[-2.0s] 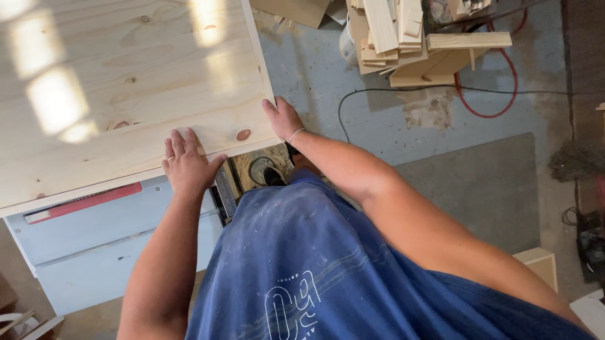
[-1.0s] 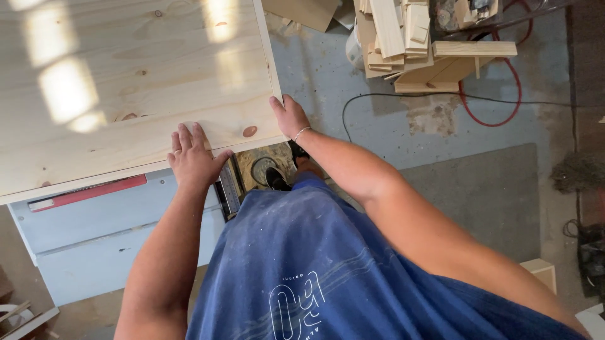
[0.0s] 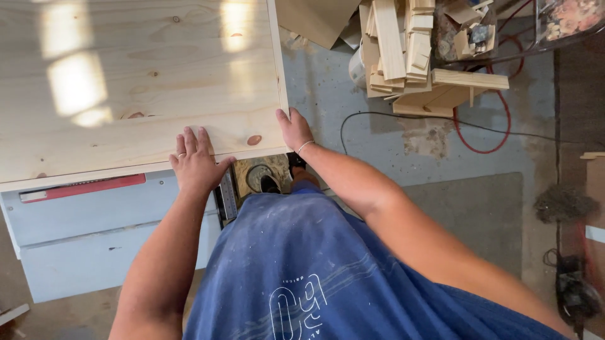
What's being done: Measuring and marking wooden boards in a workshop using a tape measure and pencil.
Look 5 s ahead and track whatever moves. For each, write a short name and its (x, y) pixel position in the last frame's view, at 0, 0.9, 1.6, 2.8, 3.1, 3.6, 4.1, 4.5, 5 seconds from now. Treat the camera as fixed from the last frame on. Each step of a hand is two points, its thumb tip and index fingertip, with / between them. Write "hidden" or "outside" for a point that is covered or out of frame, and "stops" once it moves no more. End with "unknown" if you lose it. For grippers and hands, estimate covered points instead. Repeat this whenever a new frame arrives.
narrow pine strip: (278, 57) (280, 59) (281, 64) (286, 68) (286, 70) (286, 82) (287, 86) (286, 84) (286, 81)

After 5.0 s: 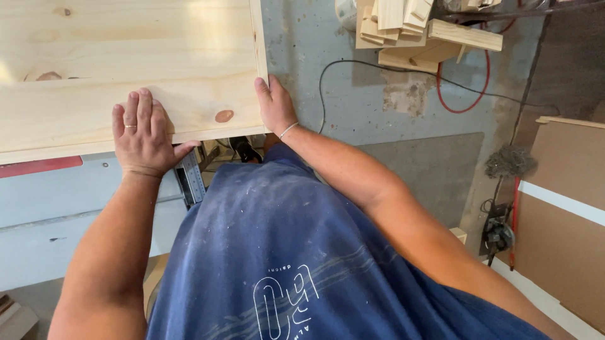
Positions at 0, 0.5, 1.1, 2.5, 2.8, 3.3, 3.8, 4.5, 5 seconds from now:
narrow pine strip: (260, 40) (260, 40) (260, 40) (259, 41) (259, 41) (259, 42) (263, 27) outside outside
left hand: (199, 146)/(156, 103) (199, 146)/(157, 103) (200, 146)/(157, 103) (200, 146)/(157, 101) (199, 149)/(157, 101) (200, 148)/(156, 100) (202, 148)/(157, 101) (194, 138)/(151, 98) (68, 158)/(81, 115)
right hand: (259, 79)/(258, 89) (259, 79)/(258, 89) (259, 79)/(258, 89) (259, 79)/(257, 86) (258, 78)/(256, 85) (256, 77)/(256, 84) (264, 77)/(267, 84) (304, 127)/(319, 116) (262, 154)/(273, 130)

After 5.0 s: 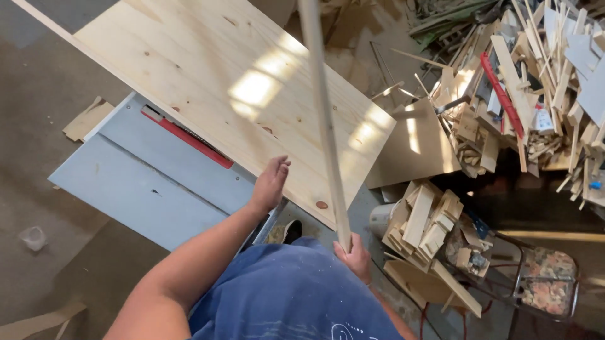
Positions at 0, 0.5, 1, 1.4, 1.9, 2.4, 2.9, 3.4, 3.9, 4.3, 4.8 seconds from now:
narrow pine strip: (321, 99) (195, 202) (201, 216) (197, 219) (197, 217) (194, 200) (276, 138) (403, 184) (389, 184) (383, 175) (375, 180)
long pine strip: (161, 103) (161, 103) (161, 103) (264, 170) (265, 174) (242, 165) (253, 166) stops
left hand: (284, 165)/(286, 157) (191, 187)/(194, 196) (170, 186)/(166, 198) (179, 194)/(172, 210) (177, 197)/(172, 209) (169, 175)/(167, 177) (283, 145)/(282, 139) (308, 182)/(301, 154) (293, 185)/(292, 156) (295, 184)/(293, 157) (299, 181)/(295, 156)
right hand: (335, 244)/(347, 238) (302, 242)/(294, 238) (338, 227)/(335, 226) (338, 227)/(341, 221) (349, 234)/(343, 230) (344, 234)/(342, 229) (338, 223)/(337, 206) (396, 199)/(398, 187) (387, 190)/(392, 186) (384, 173)/(382, 169) (376, 174)/(377, 172)

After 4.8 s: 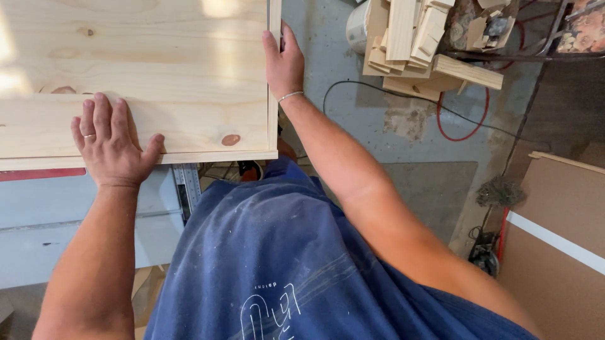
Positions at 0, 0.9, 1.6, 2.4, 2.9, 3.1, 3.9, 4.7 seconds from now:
narrow pine strip: (274, 42) (271, 49) (270, 41) (270, 82) (261, 91) (258, 100) (253, 123) (268, 97)
left hand: (159, 133)/(121, 100) (158, 133)/(120, 101) (157, 133)/(118, 100) (156, 133)/(120, 100) (168, 134)/(129, 101) (176, 133)/(135, 101) (172, 130)/(131, 97) (168, 134)/(127, 100)
right hand: (267, 33)/(273, 19) (258, 36)/(278, 16) (265, 33)/(279, 14) (264, 33)/(267, 28) (259, 30)/(260, 42) (255, 27)/(257, 27) (252, 21)/(255, 14) (264, 31)/(267, 31)

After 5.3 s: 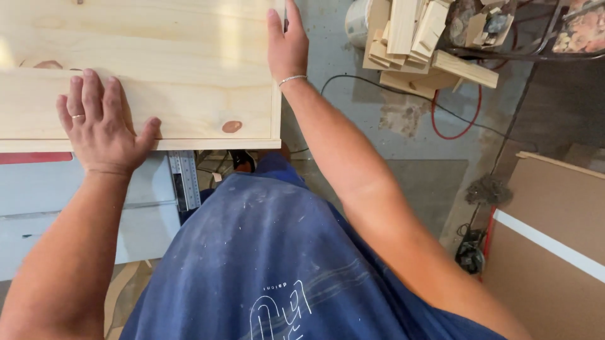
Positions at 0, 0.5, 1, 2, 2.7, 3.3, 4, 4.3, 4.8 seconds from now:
narrow pine strip: (278, 52) (277, 60) (276, 60) (270, 98) (275, 90) (282, 69) (292, 5) (296, 9) (300, 10)
long pine strip: (161, 144) (161, 144) (161, 144) (161, 144) (161, 144) (161, 144) (121, 144) (135, 142) (148, 149)
left hand: (155, 117)/(114, 80) (153, 117)/(111, 76) (154, 115)/(109, 74) (172, 109)/(129, 74) (172, 113)/(124, 73) (148, 115)/(117, 90) (231, 137)/(235, 132) (234, 133)/(232, 128) (239, 133)/(247, 128)
right hand: (273, 12)/outside (274, 12)/outside (272, 11)/outside (264, 10)/outside (270, 13)/(272, 7) (279, 11)/(280, 10) (285, 8)/outside (291, 8)/outside (294, 9)/outside

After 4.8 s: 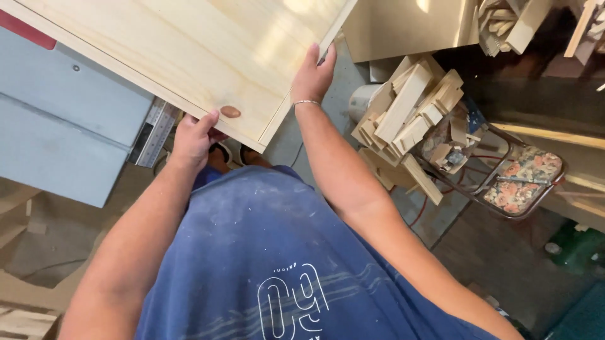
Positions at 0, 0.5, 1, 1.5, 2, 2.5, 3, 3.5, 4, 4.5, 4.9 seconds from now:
narrow pine strip: (321, 51) (346, 14) (341, 14) (338, 17) (349, 28) (348, 13) outside outside outside outside outside
long pine strip: (123, 71) (60, 35) (104, 63) (23, 48) stops
left hand: (218, 111)/(228, 112) (221, 109)/(216, 108) (222, 112)/(211, 119) (223, 121)/(207, 100) (224, 123)/(207, 102) (224, 122)/(207, 102) (222, 122)/(207, 108) (218, 126)/(202, 109) (219, 128)/(205, 108) (219, 128)/(205, 107) (211, 132)/(196, 104)
right hand: (318, 46)/(331, 43) (318, 43)/(332, 41) (312, 44)/(327, 41) (316, 44)/(331, 42) (318, 52)/(337, 49) (321, 93)/(340, 74) (285, 124)/(283, 94) (284, 118)/(284, 107) (315, 157)/(325, 125) (324, 147)/(327, 134) (297, 140)/(312, 140)

